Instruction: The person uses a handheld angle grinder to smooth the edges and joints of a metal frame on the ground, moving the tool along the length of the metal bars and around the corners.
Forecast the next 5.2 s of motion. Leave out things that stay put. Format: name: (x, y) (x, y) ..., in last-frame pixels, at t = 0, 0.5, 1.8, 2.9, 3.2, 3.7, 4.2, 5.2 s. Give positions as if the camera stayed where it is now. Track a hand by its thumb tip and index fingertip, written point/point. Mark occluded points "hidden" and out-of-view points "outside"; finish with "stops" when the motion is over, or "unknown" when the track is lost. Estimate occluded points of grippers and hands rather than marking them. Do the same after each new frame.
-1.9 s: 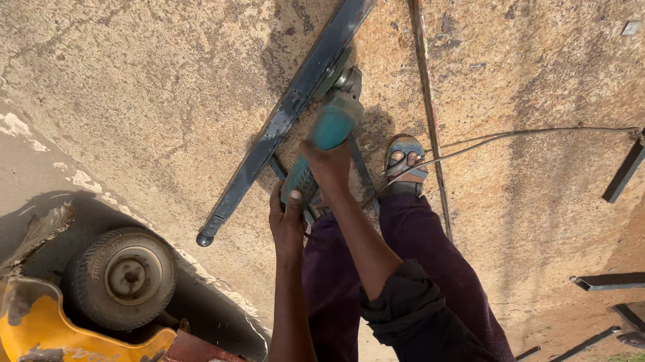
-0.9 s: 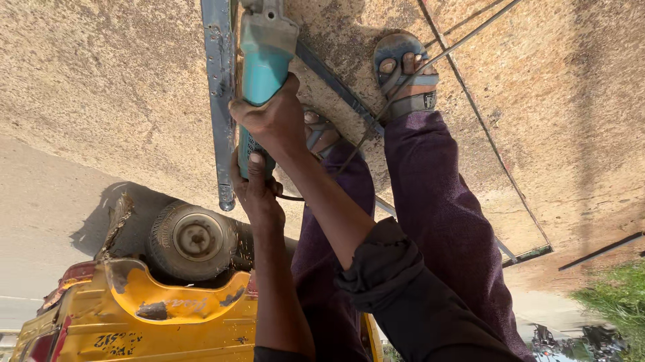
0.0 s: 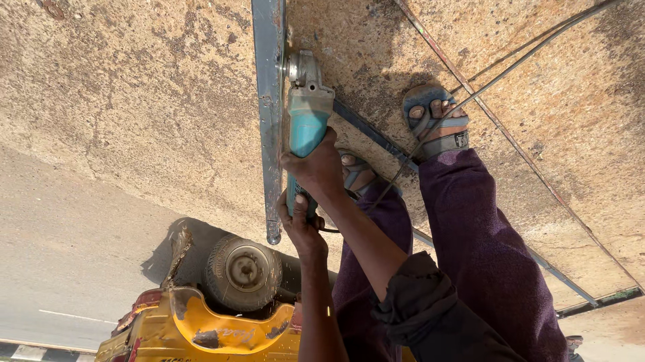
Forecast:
teal corded angle grinder: (307, 133) (303, 138) (305, 128) (304, 122) (307, 125) (306, 136) (306, 146) (304, 132)

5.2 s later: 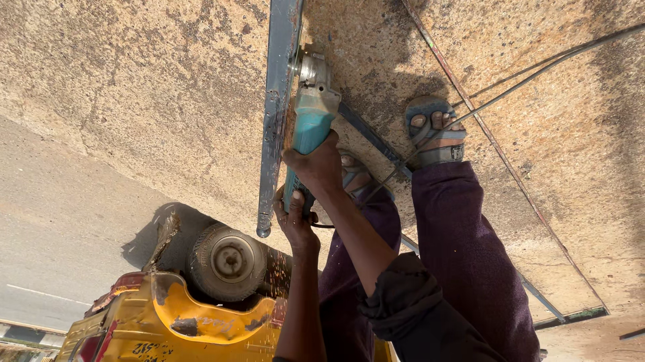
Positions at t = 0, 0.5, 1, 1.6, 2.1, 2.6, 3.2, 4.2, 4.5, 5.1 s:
teal corded angle grinder: (309, 132) (308, 146) (354, 217) (314, 228) (303, 203) (297, 209) (294, 206) (292, 201) stops
left hand: (293, 192)/(291, 186) (293, 204)/(292, 198) (352, 291)/(333, 272) (323, 279)/(307, 265) (302, 257)/(293, 242) (298, 253)/(285, 242) (291, 249)/(282, 238) (288, 244)/(280, 234) stops
right hand: (288, 152)/(324, 136) (285, 165)/(318, 148) (334, 240)/(350, 219) (299, 246)/(309, 234) (289, 220)/(303, 200) (281, 224)/(306, 204) (279, 222)/(305, 200) stops

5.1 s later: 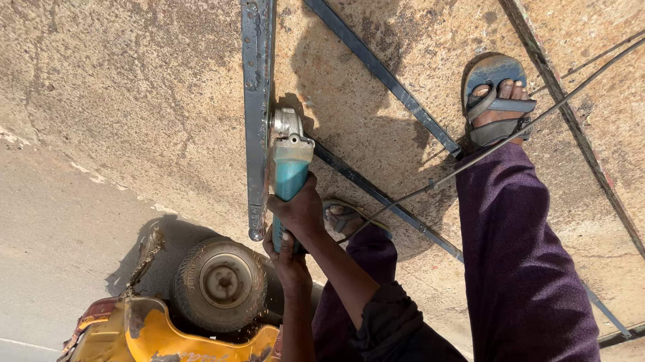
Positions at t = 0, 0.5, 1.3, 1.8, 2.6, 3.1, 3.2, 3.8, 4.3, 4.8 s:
teal corded angle grinder: (289, 178) (291, 180) (287, 186) (288, 178) (288, 182) (289, 183) (288, 179) (289, 164) (288, 188) (289, 196)
left hand: (283, 236)/(275, 226) (283, 237)/(277, 227) (278, 239)/(274, 228) (278, 233)/(271, 224) (279, 237)/(272, 227) (279, 239)/(272, 229) (280, 235)/(272, 226) (278, 228)/(269, 216) (279, 243)/(272, 233) (282, 250)/(278, 241)
right hand: (271, 198)/(304, 175) (272, 199)/(306, 175) (268, 203)/(303, 180) (268, 196)/(303, 175) (268, 200)/(303, 178) (268, 200)/(302, 181) (267, 198)/(302, 180) (268, 186)/(300, 169) (267, 205)/(301, 186) (271, 214)/(300, 194)

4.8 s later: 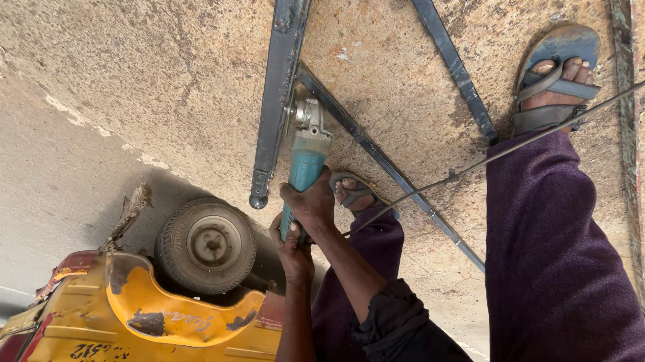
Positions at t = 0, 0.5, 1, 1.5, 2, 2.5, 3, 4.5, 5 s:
teal corded angle grinder: (304, 169) (310, 161) (319, 159) (329, 149) (330, 151) (334, 150) (342, 159) (323, 149) (356, 188)
left hand: (291, 226)/(285, 216) (298, 221)/(290, 208) (321, 223)/(303, 214) (335, 216)/(314, 207) (343, 217)/(323, 209) (351, 212)/(325, 205) (359, 218)/(324, 202) (318, 218)/(306, 200) (374, 263)/(353, 239)
right hand: (285, 186)/(317, 168) (288, 181)/(322, 160) (303, 186)/(326, 164) (312, 177)/(326, 156) (314, 182)/(328, 156) (317, 176)/(332, 150) (332, 180)/(346, 157) (304, 174)/(328, 152) (341, 220)/(355, 193)

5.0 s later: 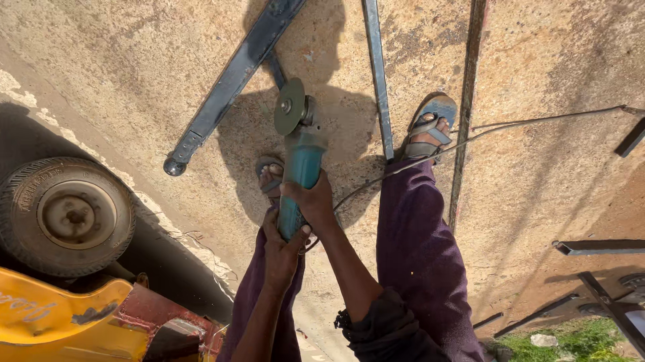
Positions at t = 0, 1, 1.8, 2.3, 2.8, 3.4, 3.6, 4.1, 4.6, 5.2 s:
teal corded angle grinder: (301, 161) outside outside outside outside outside outside outside outside outside
left hand: (305, 222)/(285, 206) (620, 60)/(538, 15) outside outside outside outside outside outside outside outside
right hand: (285, 183)/(296, 167) outside outside outside outside outside outside outside outside outside

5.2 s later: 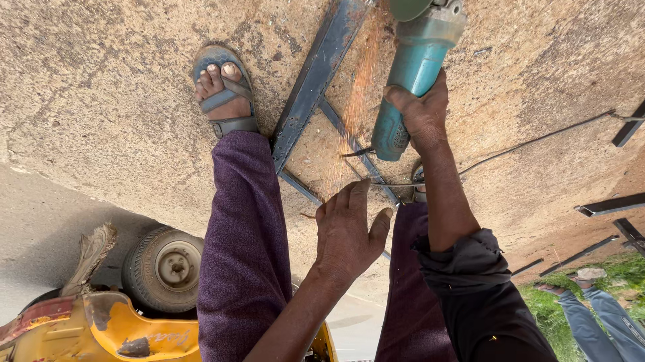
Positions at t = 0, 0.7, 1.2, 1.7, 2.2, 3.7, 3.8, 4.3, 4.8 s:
teal corded angle grinder: (414, 66) (413, 69) (409, 70) (408, 68) (406, 71) (401, 81) (400, 81) (407, 71) (416, 52)
left hand: (385, 214)/(362, 179) (384, 220)/(360, 181) (382, 221)/(362, 182) (386, 225)/(369, 182) (389, 228)/(375, 183) stops
right hand: (389, 90)/(416, 62) (384, 91)/(412, 67) (382, 90)/(410, 66) (380, 91)/(409, 67) (378, 91)/(406, 70) (375, 104)/(402, 82) (375, 105)/(403, 80) (379, 93)/(408, 72) (386, 76)/(412, 57)

